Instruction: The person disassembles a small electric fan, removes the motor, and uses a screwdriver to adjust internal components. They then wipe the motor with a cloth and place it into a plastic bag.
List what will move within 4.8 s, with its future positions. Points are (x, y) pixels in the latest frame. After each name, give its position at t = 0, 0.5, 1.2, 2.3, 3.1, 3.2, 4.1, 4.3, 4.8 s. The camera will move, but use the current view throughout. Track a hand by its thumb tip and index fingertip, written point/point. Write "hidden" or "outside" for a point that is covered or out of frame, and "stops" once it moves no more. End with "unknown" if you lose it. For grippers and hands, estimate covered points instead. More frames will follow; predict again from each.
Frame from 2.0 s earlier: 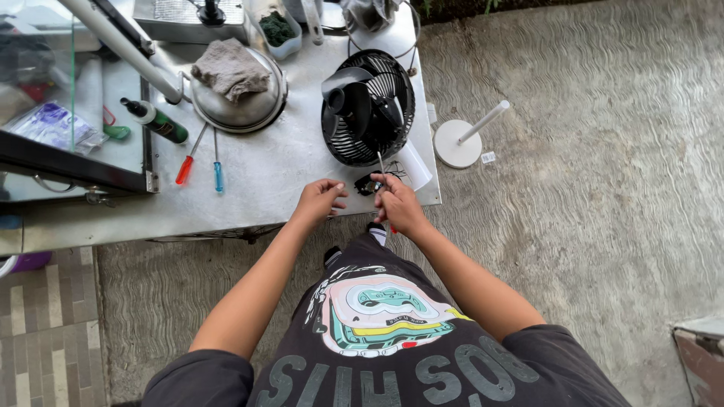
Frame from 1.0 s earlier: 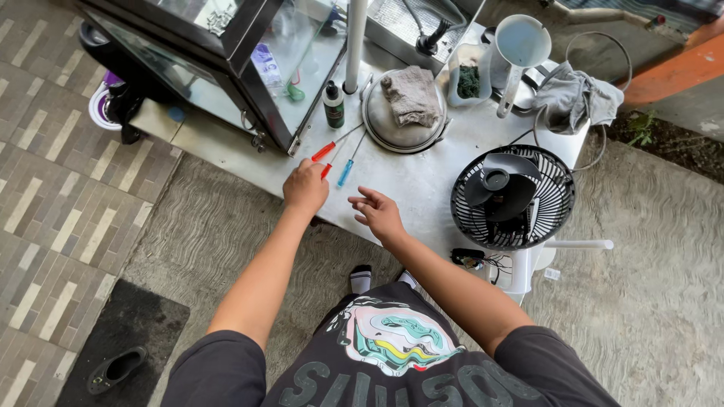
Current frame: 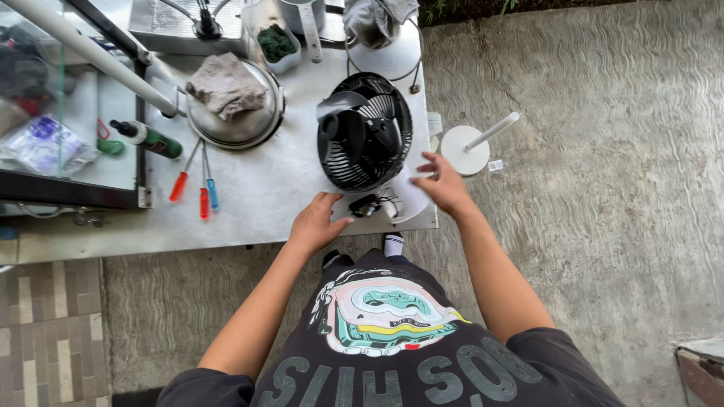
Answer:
large dark-blue-handled screwdriver: hidden (389, 149) (372, 155) (366, 211) (357, 217) (356, 219) stops
small black and white electric fan: (366, 140) (345, 136) (314, 142) stops
black wired fan switch panel: (364, 206) (347, 211) (315, 221) (316, 195) (315, 192) (314, 194) (314, 199) (310, 200) (307, 202)
left hand: (350, 223)/(340, 198) (349, 220)/(339, 212) (321, 225)/(316, 219) (307, 190)/(314, 194) (316, 194)/(320, 193) (316, 193)/(322, 192) (311, 203)/(312, 195) (309, 205)/(309, 204) (306, 207)/(306, 199)
right hand: (412, 181)/(424, 154) (379, 203)/(379, 158) (371, 167)/(370, 141) (381, 222)/(360, 205) (372, 229)/(353, 210) (370, 230)/(351, 213) (358, 229)/(346, 211) (360, 229)/(348, 210) (360, 223)/(347, 218)

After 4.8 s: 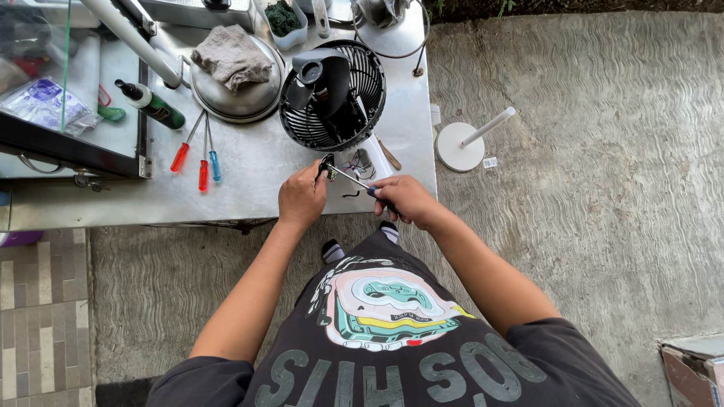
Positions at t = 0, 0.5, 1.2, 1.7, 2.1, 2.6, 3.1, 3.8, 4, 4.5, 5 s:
large dark-blue-handled screwdriver: (370, 190) (371, 188) (368, 185) (364, 181) (371, 191) (370, 185) (369, 183) (370, 183) (367, 181) (369, 185) (364, 177)
right hand: (378, 192)/(364, 188) (386, 185)/(369, 181) (379, 190)/(382, 173) (387, 197)/(363, 182) (384, 188)/(364, 197) (378, 194)/(373, 178) (380, 188)/(368, 182) (390, 179)/(373, 183) (384, 192)/(369, 177) (391, 177)/(372, 183) (377, 193)/(363, 175)

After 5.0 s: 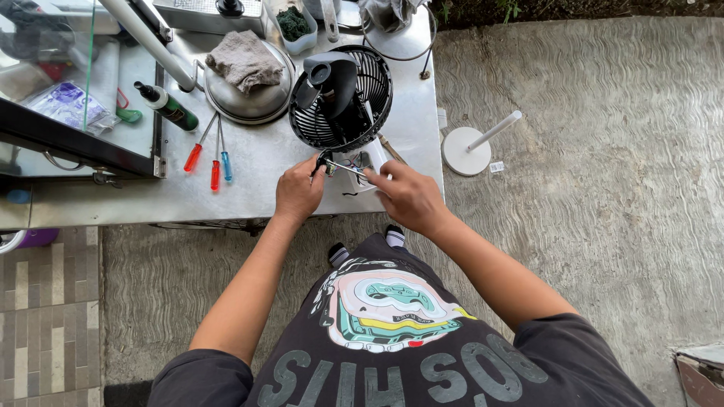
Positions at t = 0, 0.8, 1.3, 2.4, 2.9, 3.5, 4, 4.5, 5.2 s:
right hand: (381, 193)/(367, 174) (380, 199)/(368, 171) (386, 192)/(373, 176) (387, 194)/(376, 166) (388, 194)/(371, 182) (384, 188)/(378, 178) (390, 175)/(383, 172) (393, 187)/(380, 165) (388, 187)/(377, 174)

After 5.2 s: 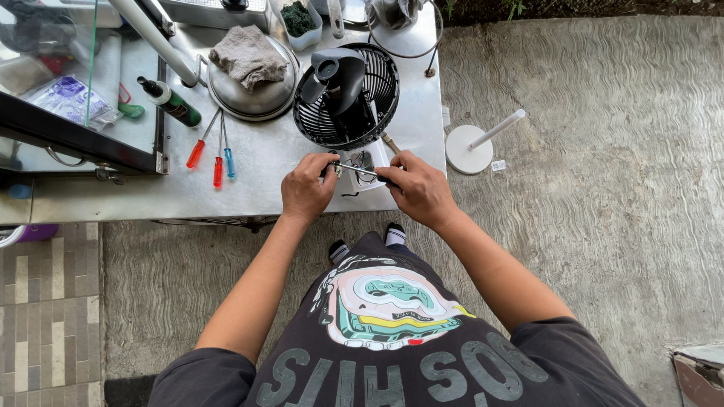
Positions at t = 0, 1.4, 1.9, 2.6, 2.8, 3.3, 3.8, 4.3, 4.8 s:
large dark-blue-handled screwdriver: (379, 176) (393, 172) (418, 127) (387, 136) stops
left hand: (330, 167)/(333, 160) (343, 166)/(346, 161) (344, 167)/(352, 160) (339, 184)/(329, 181) (316, 187)/(304, 183) (195, 213)/(193, 208) (35, 169)/(37, 176) outside outside
right hand: (390, 184)/(379, 171) (400, 183)/(394, 167) (418, 135)/(423, 125) (375, 143)/(375, 134) (332, 185)/(318, 175) (213, 208)/(209, 204) (106, 117)/(106, 114) outside (57, 9)/outside

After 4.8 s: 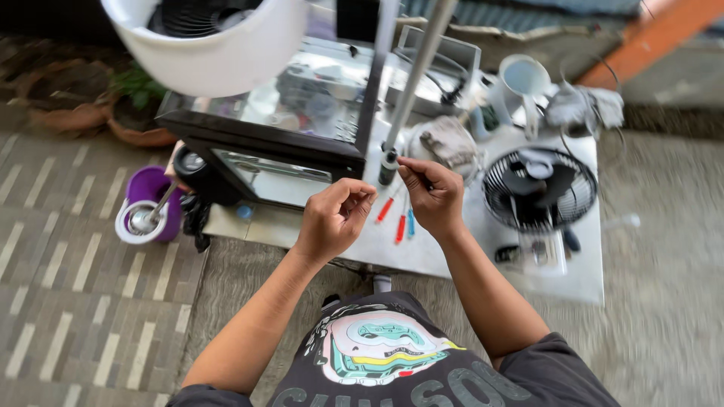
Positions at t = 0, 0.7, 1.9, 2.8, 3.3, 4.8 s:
large dark-blue-handled screwdriver: (568, 236) (568, 236) (568, 236) (586, 202) (580, 220) (574, 227)
black wired fan switch panel: (507, 254) (507, 254) (507, 254) (507, 254) (516, 227) (527, 209)
left hand: (372, 195)/(368, 192) (503, 268)/(504, 263) (638, 221)/(638, 218) (562, 223)/(557, 219) (519, 237)/(498, 231) (525, 208)/(523, 209)
right hand: (402, 169)/(404, 160) (538, 281)/(539, 276) (619, 226)/(621, 217) (611, 210)/(606, 203) (608, 229)/(602, 221) (609, 235)/(596, 222)

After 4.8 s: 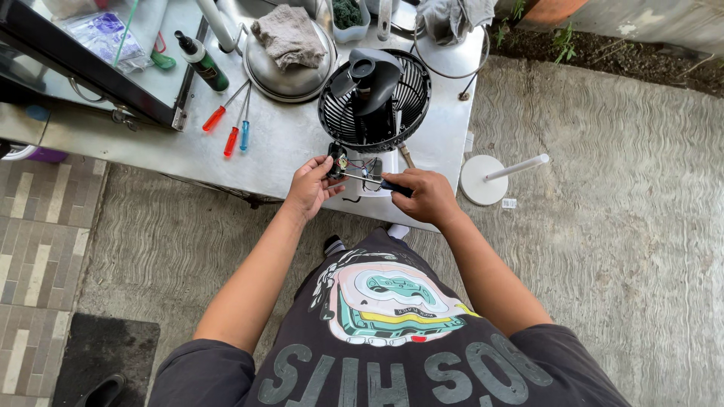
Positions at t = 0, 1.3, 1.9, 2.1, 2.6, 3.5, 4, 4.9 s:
large dark-blue-handled screwdriver: (382, 183) (367, 187) (369, 192) (370, 192) (371, 189) stops
left hand: (328, 159)/(333, 160) (326, 175)/(330, 161) (325, 178)/(329, 166) (324, 178)/(328, 165) (324, 170)/(328, 161) (335, 179)/(329, 155) (328, 178)/(328, 156) (328, 180)/(328, 158)
right hand: (398, 193)/(386, 178) (385, 198)/(368, 184) (384, 194)/(378, 194) (377, 197)/(371, 189) (385, 188)/(374, 188) (394, 190)/(382, 184) (394, 189)/(383, 183) (386, 196)/(377, 172)

